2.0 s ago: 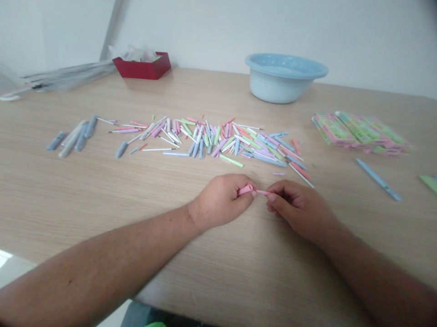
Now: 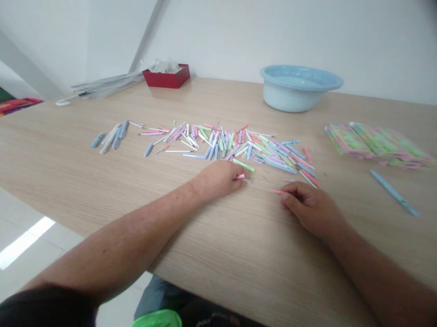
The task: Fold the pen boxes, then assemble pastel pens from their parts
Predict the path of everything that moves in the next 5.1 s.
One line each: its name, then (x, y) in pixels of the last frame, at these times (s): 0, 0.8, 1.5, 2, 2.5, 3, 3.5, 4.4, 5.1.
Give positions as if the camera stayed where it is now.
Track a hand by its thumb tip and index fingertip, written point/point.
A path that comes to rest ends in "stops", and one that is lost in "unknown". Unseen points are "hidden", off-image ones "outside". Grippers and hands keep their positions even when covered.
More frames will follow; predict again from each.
pink pen barrel: (240, 176) (231, 176) (225, 173) hidden hidden hidden (227, 158) hidden hidden
left hand: (240, 180)/(238, 186) (230, 177)/(229, 179) (225, 176)/(224, 178) (233, 165)/(239, 157) (235, 170)/(239, 161) (235, 167)/(239, 157) (225, 162)/(227, 155) (229, 156)/(232, 151) (234, 142)/(229, 146)

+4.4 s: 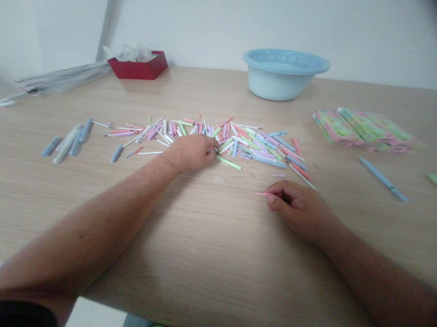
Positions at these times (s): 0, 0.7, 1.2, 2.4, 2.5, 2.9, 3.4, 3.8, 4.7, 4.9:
pink pen barrel: hidden hidden hidden (222, 142) (228, 144) (230, 149) (220, 148) (236, 136) (240, 127) (234, 132)
left hand: (213, 154)/(217, 148) (218, 138)/(214, 142) (214, 138)/(217, 136) (221, 145)/(229, 142) (228, 146)/(238, 140) (229, 153)/(237, 149) (220, 151)/(227, 149) (233, 140)/(231, 143) (236, 138)/(237, 137) (238, 146)/(240, 147)

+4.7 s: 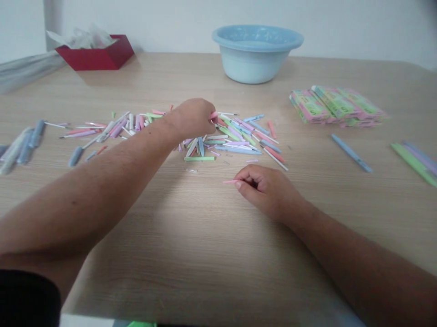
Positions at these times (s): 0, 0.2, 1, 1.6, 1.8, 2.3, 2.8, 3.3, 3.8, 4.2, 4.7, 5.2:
pink pen barrel: (214, 115) (205, 121) (201, 165) (210, 172) (210, 172) (210, 174) (208, 176) (209, 174) (210, 177) (211, 177) stops
thin pink pen refill: (234, 181) (234, 180) (241, 169) (236, 177) stops
left hand: (210, 127)/(212, 127) (210, 135)/(215, 136) (223, 172)/(218, 170) (229, 179)/(225, 181) (230, 179)/(225, 182) (230, 179)/(226, 180) (229, 180)/(227, 177) (226, 177)/(228, 182) (228, 181)/(229, 183) (226, 180)/(228, 181) (227, 182)/(228, 182) (228, 182)/(224, 183)
right hand: (238, 184)/(237, 187) (238, 182)/(237, 186) (241, 171)/(243, 174) (237, 179)/(238, 181) (236, 180)/(238, 184) (235, 180)/(237, 186) (236, 179)/(238, 184) (235, 183)/(238, 188) (236, 182)/(243, 195) (235, 182)/(238, 188) (234, 177)/(238, 181) (233, 177)/(239, 180)

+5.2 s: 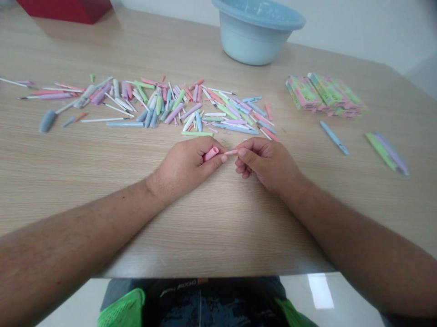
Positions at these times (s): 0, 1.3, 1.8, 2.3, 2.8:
pink pen barrel: (211, 153) (224, 159) (222, 150) (219, 146) (221, 150)
thin pink pen refill: (233, 153) (249, 136) (249, 137) (247, 138) (240, 144)
left hand: (225, 157)/(221, 159) (225, 159)/(227, 159) (222, 156)/(222, 155) (221, 150)/(225, 149) (219, 155)/(229, 150)
right hand: (232, 151)/(235, 156) (247, 134)/(250, 140) (247, 135)/(249, 141) (245, 137)/(247, 142) (241, 142)/(242, 147)

